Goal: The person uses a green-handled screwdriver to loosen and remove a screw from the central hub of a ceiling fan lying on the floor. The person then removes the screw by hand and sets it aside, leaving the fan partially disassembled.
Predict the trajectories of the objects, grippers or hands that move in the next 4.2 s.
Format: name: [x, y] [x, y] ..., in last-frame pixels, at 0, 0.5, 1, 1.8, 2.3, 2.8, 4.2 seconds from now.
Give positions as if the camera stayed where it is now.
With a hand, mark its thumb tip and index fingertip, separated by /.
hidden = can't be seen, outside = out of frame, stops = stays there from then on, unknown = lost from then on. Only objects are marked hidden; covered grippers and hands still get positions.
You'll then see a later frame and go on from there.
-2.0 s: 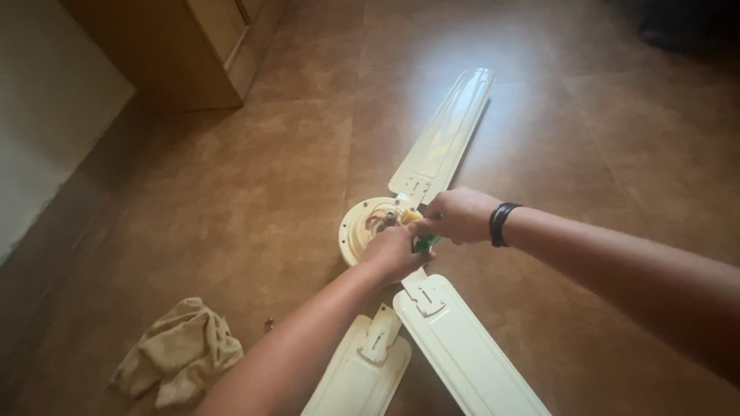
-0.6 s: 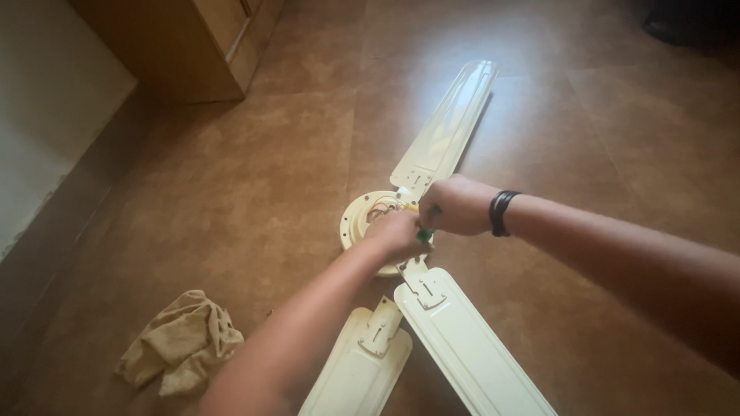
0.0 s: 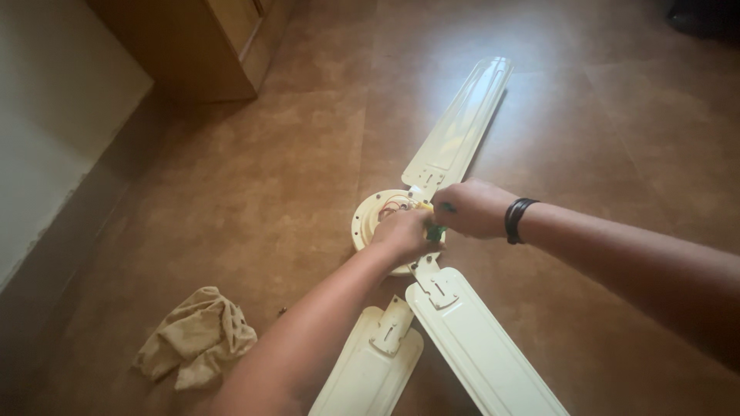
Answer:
right hand: [436, 214]/[443, 220] [454, 220]/[445, 225] [437, 220]/[439, 223] [435, 225]/[436, 211] [431, 218]/[449, 223] [440, 224]/[441, 213] [417, 222]/[445, 222]

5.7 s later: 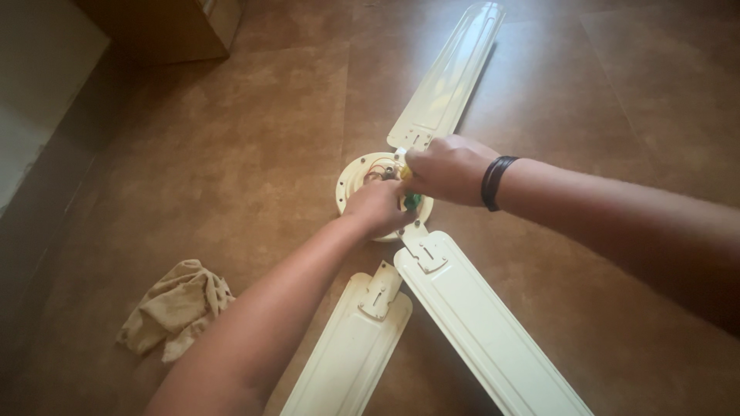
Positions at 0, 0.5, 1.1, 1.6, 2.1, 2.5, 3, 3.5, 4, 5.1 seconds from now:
green-handled screwdriver: [413, 200] [413, 201] [413, 202] [412, 197] [410, 191] [412, 200] [407, 189] [410, 190] [405, 183] [403, 181]
left hand: [411, 217]/[416, 194] [414, 220]/[412, 198] [418, 216]/[417, 195] [418, 215]/[414, 195] [420, 212]/[412, 197] [423, 216]/[414, 198] [417, 204]/[405, 185] [425, 203]/[413, 195] [420, 197]/[408, 185] [426, 207]/[416, 184]
right hand: [409, 185]/[424, 174] [425, 188]/[416, 189] [411, 180]/[426, 173] [411, 177]/[402, 172] [408, 205]/[395, 189] [409, 179]/[419, 178] [413, 200]/[402, 172] [399, 167]/[426, 183] [417, 180]/[401, 168] [404, 188]/[409, 182]

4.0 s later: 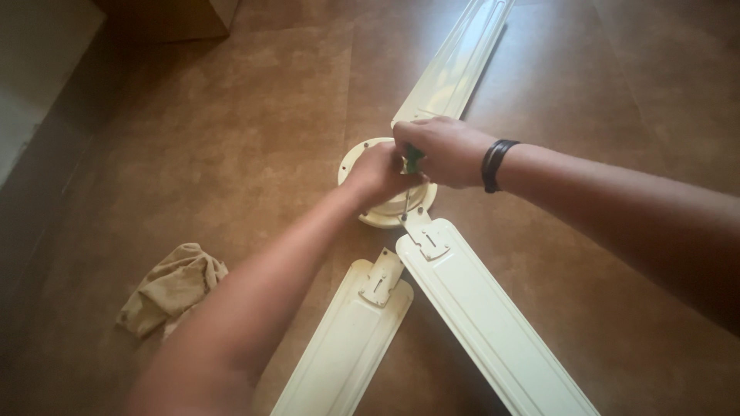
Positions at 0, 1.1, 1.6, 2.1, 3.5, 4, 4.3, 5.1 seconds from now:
left hand: [426, 181]/[414, 168] [432, 191]/[422, 167] [431, 183]/[414, 171] [428, 185]/[417, 169] [423, 181]/[413, 165] [428, 184]/[421, 170] [432, 182]/[420, 171] [424, 198]/[418, 183]
right hand: [424, 163]/[408, 150] [411, 170]/[415, 164] [420, 170]/[402, 167] [422, 168]/[404, 167] [419, 167]/[400, 165] [400, 155]/[417, 155] [408, 154]/[425, 158] [410, 173]/[407, 166]

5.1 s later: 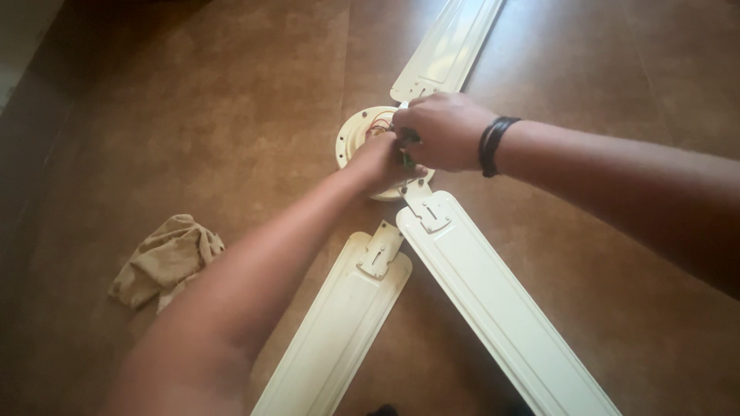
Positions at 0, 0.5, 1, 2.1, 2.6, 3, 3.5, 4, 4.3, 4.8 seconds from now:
green-handled screwdriver: [407, 154] [409, 153] [410, 156] [413, 145] [407, 136] [413, 136] [415, 138] [409, 138] [401, 139] [400, 137]
left hand: [422, 175]/[417, 160] [420, 175]/[413, 160] [428, 170]/[412, 151] [430, 170]/[419, 149] [428, 156]/[415, 144] [429, 163]/[422, 143] [431, 161]/[419, 148] [429, 157]/[413, 148] [419, 153]/[407, 141] [415, 156]/[402, 143]
right hand: [409, 147]/[405, 140] [420, 149]/[401, 147] [410, 142]/[414, 140] [412, 150]/[408, 120] [399, 148]/[389, 114] [399, 145]/[394, 106] [398, 153]/[395, 116] [402, 147]/[406, 119] [411, 146]/[361, 110] [400, 145]/[375, 109]

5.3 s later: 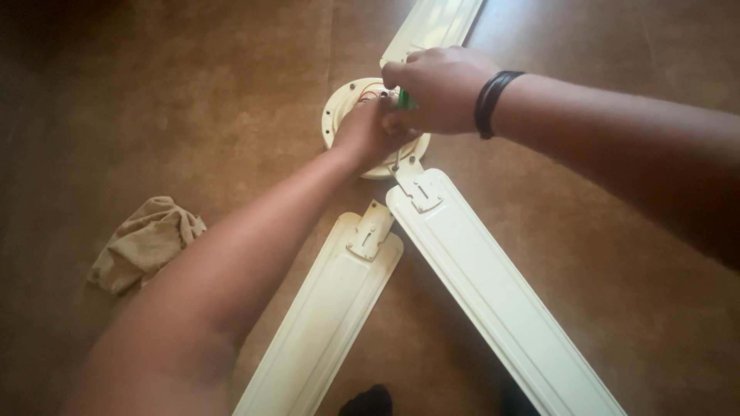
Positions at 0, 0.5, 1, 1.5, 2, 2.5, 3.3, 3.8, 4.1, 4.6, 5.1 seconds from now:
green-handled screwdriver: [406, 104] [410, 120] [409, 121] [408, 121] [407, 120] [407, 120] [406, 93] [400, 66] [399, 68] [397, 103] [400, 113]
left hand: [422, 131]/[405, 121] [421, 141]/[411, 126] [419, 139]/[410, 122] [419, 138]/[411, 119] [420, 135]/[414, 116] [420, 133]/[412, 114] [427, 112]/[418, 87] [412, 85]/[401, 62] [409, 90]/[396, 77] [385, 118]/[383, 100] [391, 126]/[388, 106]
right hand: [394, 121]/[397, 88] [400, 107]/[400, 81] [402, 102]/[403, 79] [405, 100]/[406, 83] [402, 103]/[407, 82] [404, 103]/[410, 82] [394, 74]/[399, 51] [398, 41]/[405, 10] [398, 43]/[405, 19] [429, 109]/[441, 110] [435, 117]/[435, 109]

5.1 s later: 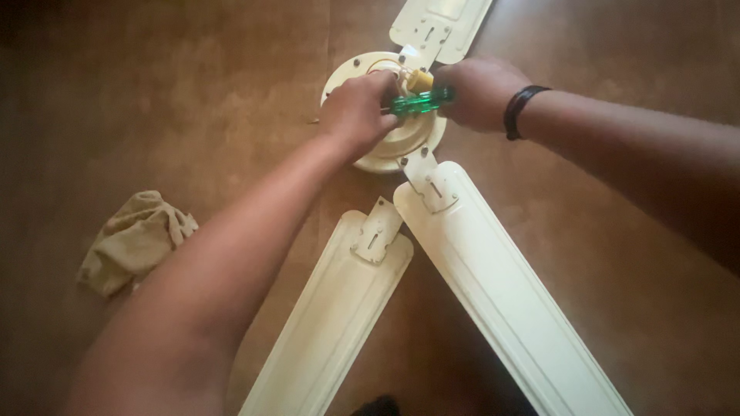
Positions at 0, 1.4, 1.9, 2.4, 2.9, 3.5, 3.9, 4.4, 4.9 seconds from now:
green-handled screwdriver: [407, 105] [407, 120] [410, 120] [413, 121] [552, 168] stops
small metal screw: [404, 162] hidden hidden hidden hidden [402, 78] [389, 35] [376, 19] [372, 0]
left hand: [397, 119]/[393, 98] [399, 160]/[400, 158] [408, 145]/[399, 144] [409, 134]/[402, 133] [399, 116]/[392, 110] [400, 85]/[402, 74] [382, 42]/[387, 25] [372, 18]/[376, 12] [368, 0]/outside
right hand: [445, 108]/[445, 99] [437, 125]/[435, 115] [439, 140]/[437, 127] [408, 95]/[415, 115] [398, 101]/[401, 108] [408, 72]/[406, 66] [399, 30]/[396, 21] [392, 25]/[382, 8] [387, 9]/outside

